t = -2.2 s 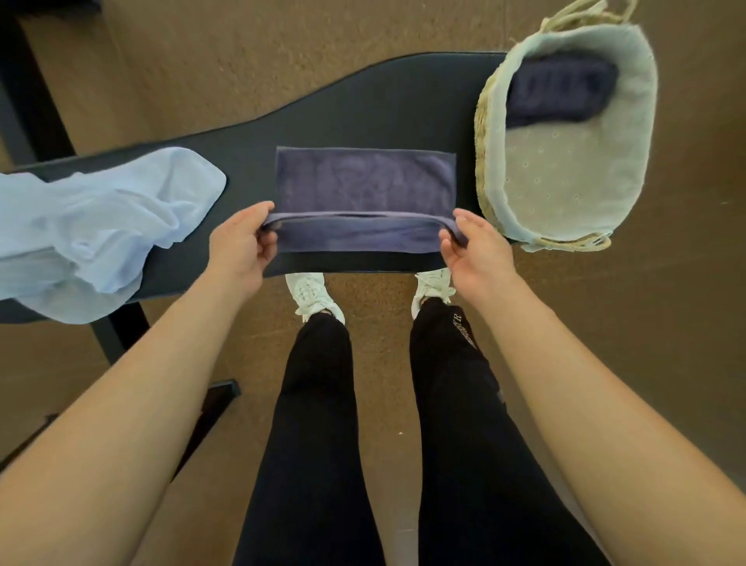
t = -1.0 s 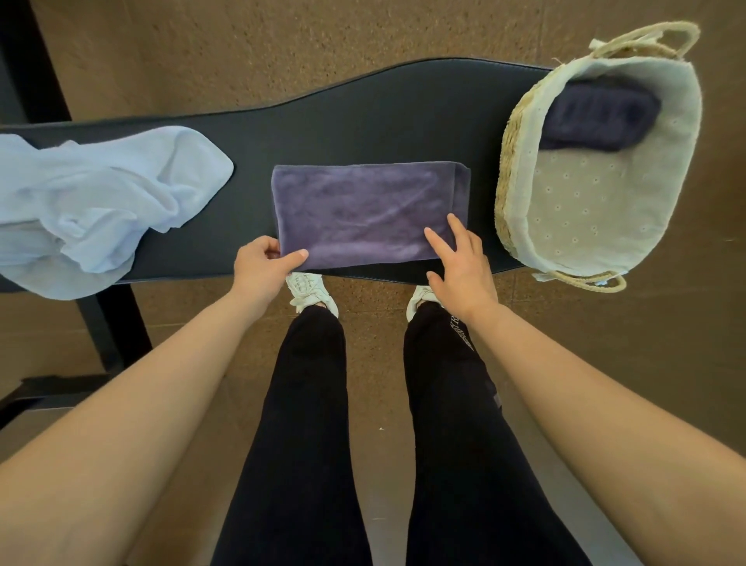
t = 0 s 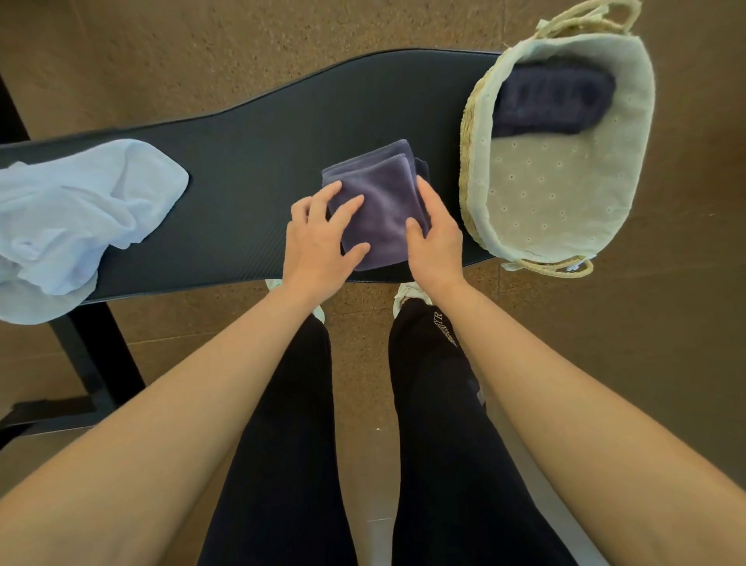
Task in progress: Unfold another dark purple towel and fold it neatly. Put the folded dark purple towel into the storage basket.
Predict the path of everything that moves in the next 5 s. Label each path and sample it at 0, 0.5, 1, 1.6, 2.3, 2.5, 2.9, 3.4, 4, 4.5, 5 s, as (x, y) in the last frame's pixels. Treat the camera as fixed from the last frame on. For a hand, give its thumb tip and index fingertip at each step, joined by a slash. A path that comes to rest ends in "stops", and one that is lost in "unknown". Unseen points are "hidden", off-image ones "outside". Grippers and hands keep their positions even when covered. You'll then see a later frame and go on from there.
dark purple towel: (377, 207) (382, 206) (377, 209) (396, 219) (416, 231) (415, 230) (463, 221) (568, 154) (556, 153) (551, 150) (558, 149)
left hand: (365, 244)/(353, 198) (382, 249)/(374, 192) (377, 237)/(340, 218) (390, 271)/(383, 230) (418, 253)/(397, 232) (413, 249)/(400, 238) (456, 239)/(449, 228) (539, 172)/(559, 109) (495, 184)/(513, 166) (503, 170)/(509, 165) (465, 202)/(473, 195)
right hand: (412, 218)/(422, 178) (396, 257)/(391, 217) (389, 239)/(383, 214) (394, 215)/(395, 208) (419, 235)/(432, 235) (418, 236)/(424, 232) (481, 218)/(481, 199) (579, 163)/(579, 170) (558, 184)/(560, 196) (539, 203)/(553, 143) (515, 171)/(516, 158)

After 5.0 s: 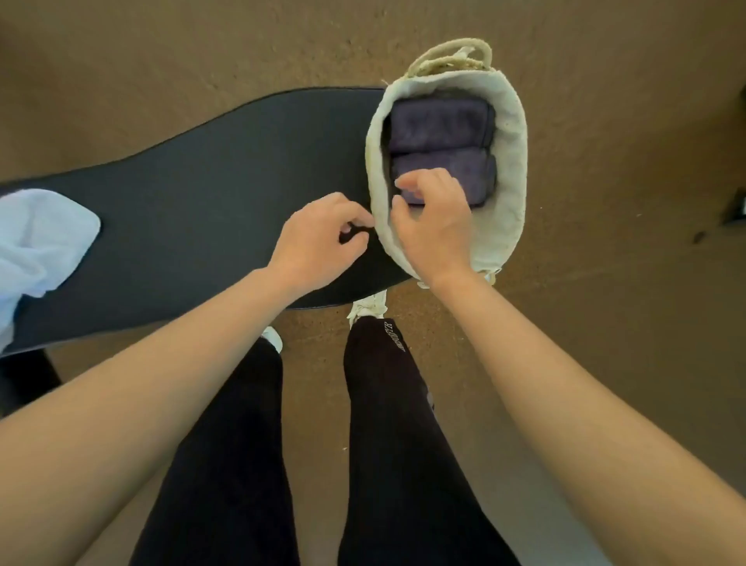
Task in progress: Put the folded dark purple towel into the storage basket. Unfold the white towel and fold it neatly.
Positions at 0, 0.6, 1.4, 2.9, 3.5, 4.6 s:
white towel: (41, 239) (41, 239) (4, 249) (62, 218) outside (201, 231)
left hand: (361, 229)/(370, 222) (55, 322)/(34, 299) outside outside outside (119, 326)/(123, 314)
right hand: (402, 198)/(402, 186) (110, 300)/(113, 293) outside (62, 138)/(64, 146) outside (265, 283)/(266, 260)

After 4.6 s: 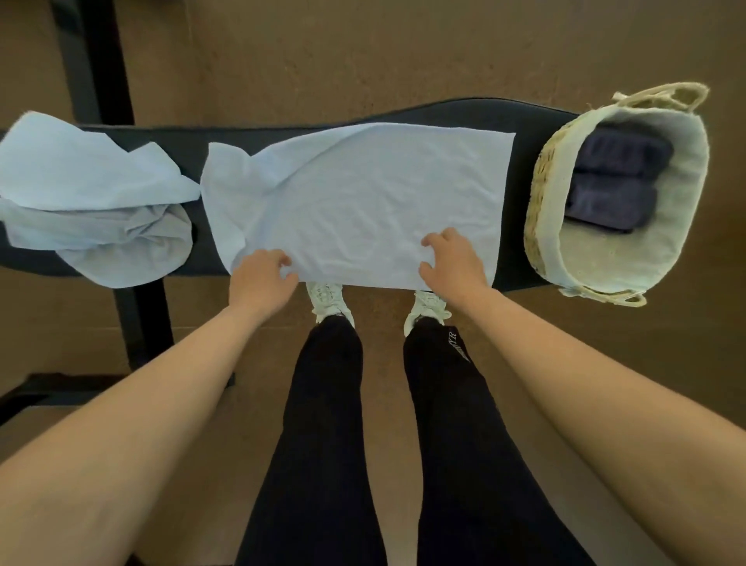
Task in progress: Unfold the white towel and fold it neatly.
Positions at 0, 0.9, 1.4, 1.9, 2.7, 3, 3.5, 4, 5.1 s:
white towel: (361, 204) (345, 192) (341, 190) (343, 193) (366, 195) (378, 195) (433, 204) (474, 221) (441, 207)
left hand: (289, 271)/(288, 261) (238, 198)/(237, 169) (203, 245)/(188, 236) (201, 221)/(200, 214) (219, 164)/(219, 151) (267, 119)/(265, 119) (416, 133)/(418, 105) (539, 179)/(551, 144) (367, 265)/(353, 270)
right hand: (426, 260)/(425, 240) (363, 264)/(367, 189) (366, 264)/(367, 190) (371, 261)/(379, 196) (248, 210)/(250, 199) (297, 229)/(295, 217) (425, 265)/(422, 267) (507, 293)/(506, 288) (486, 285)/(488, 292)

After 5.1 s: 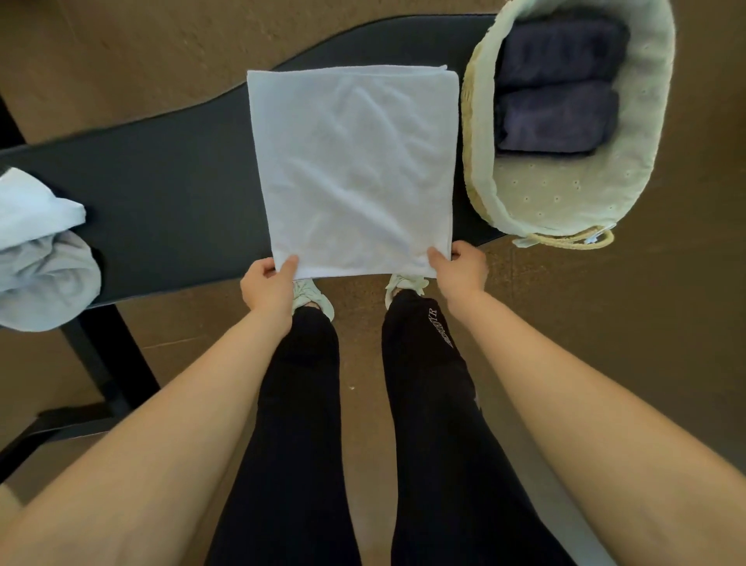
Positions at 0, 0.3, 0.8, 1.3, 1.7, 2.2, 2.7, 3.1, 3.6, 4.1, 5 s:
white towel: (356, 172) (359, 206) (350, 196) (358, 173) (356, 173) (319, 202) (318, 203) (310, 199) (342, 193) (373, 192) (353, 194)
left hand: (292, 255)/(282, 263) (278, 282)/(282, 290) (243, 228)/(255, 221) (255, 143)/(229, 128) (292, 192)/(263, 188) (259, 259)/(245, 245) (245, 226)/(243, 226) (261, 220)/(247, 202) (323, 219)/(315, 187) (375, 218)/(360, 163) (351, 229)/(307, 196)
right hand: (433, 250)/(436, 257) (436, 284)/(434, 292) (447, 258)/(443, 245) (419, 189)/(457, 159) (408, 230)/(414, 184) (370, 224)/(375, 198) (311, 250)/(313, 176) (299, 217)/(310, 207) (367, 195)/(364, 171) (413, 197)/(421, 161) (336, 210)/(395, 159)

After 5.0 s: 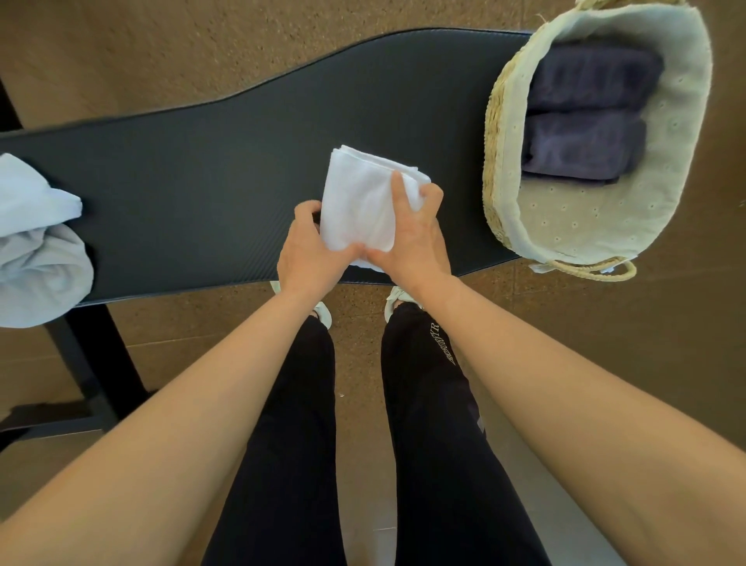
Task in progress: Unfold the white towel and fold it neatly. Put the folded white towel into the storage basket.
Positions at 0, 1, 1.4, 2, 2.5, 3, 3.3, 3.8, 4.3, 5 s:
white towel: (368, 207) (392, 223) (395, 230) (446, 274) (617, 209) (553, 214) (561, 210) (556, 210) (567, 205) (570, 209)
left hand: (364, 243)/(319, 205) (366, 278)/(381, 240) (388, 249)/(371, 222) (455, 284)/(462, 253) (634, 229)/(629, 181) (552, 213)/(553, 182) (546, 221)/(552, 183) (527, 228)/(553, 150) (543, 207)/(552, 168) (156, 288)/(162, 282)
right hand: (351, 222)/(416, 174) (417, 203)/(418, 182) (403, 218)/(418, 188) (465, 277)/(483, 217) (656, 209)/(664, 173) (588, 203)/(595, 194) (593, 211)/(613, 187) (591, 233)/(608, 146) (581, 229)/(616, 162) (239, 260)/(239, 247)

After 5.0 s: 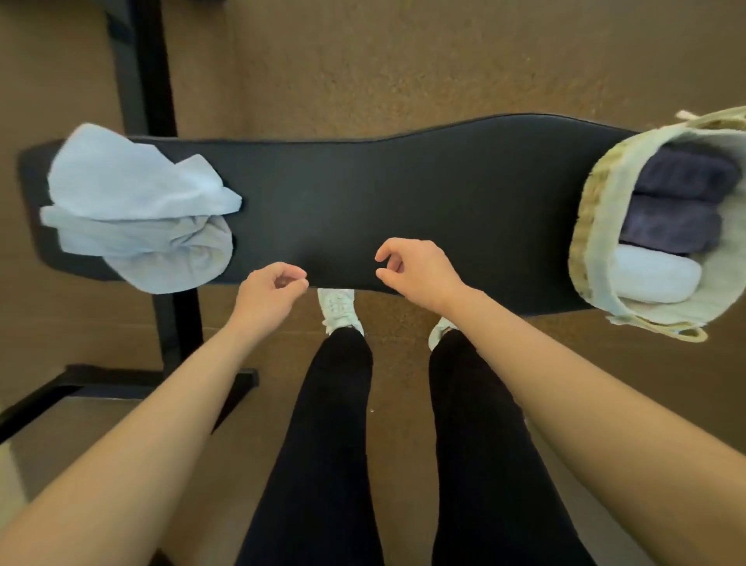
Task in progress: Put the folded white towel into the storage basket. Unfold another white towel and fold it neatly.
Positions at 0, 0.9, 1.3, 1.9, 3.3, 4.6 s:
white towel: (134, 179) (202, 179) (195, 192) (283, 181) (408, 45) (386, 204)
left hand: (304, 280)/(306, 276) (125, 200)/(120, 204) (184, 188)/(179, 185) (237, 185)/(242, 186) (197, 5)/(190, 12) (362, 286)/(367, 252)
right hand: (380, 270)/(378, 259) (217, 197)/(219, 173) (204, 211)/(194, 203) (289, 208)/(304, 136) outside (532, 264)/(552, 254)

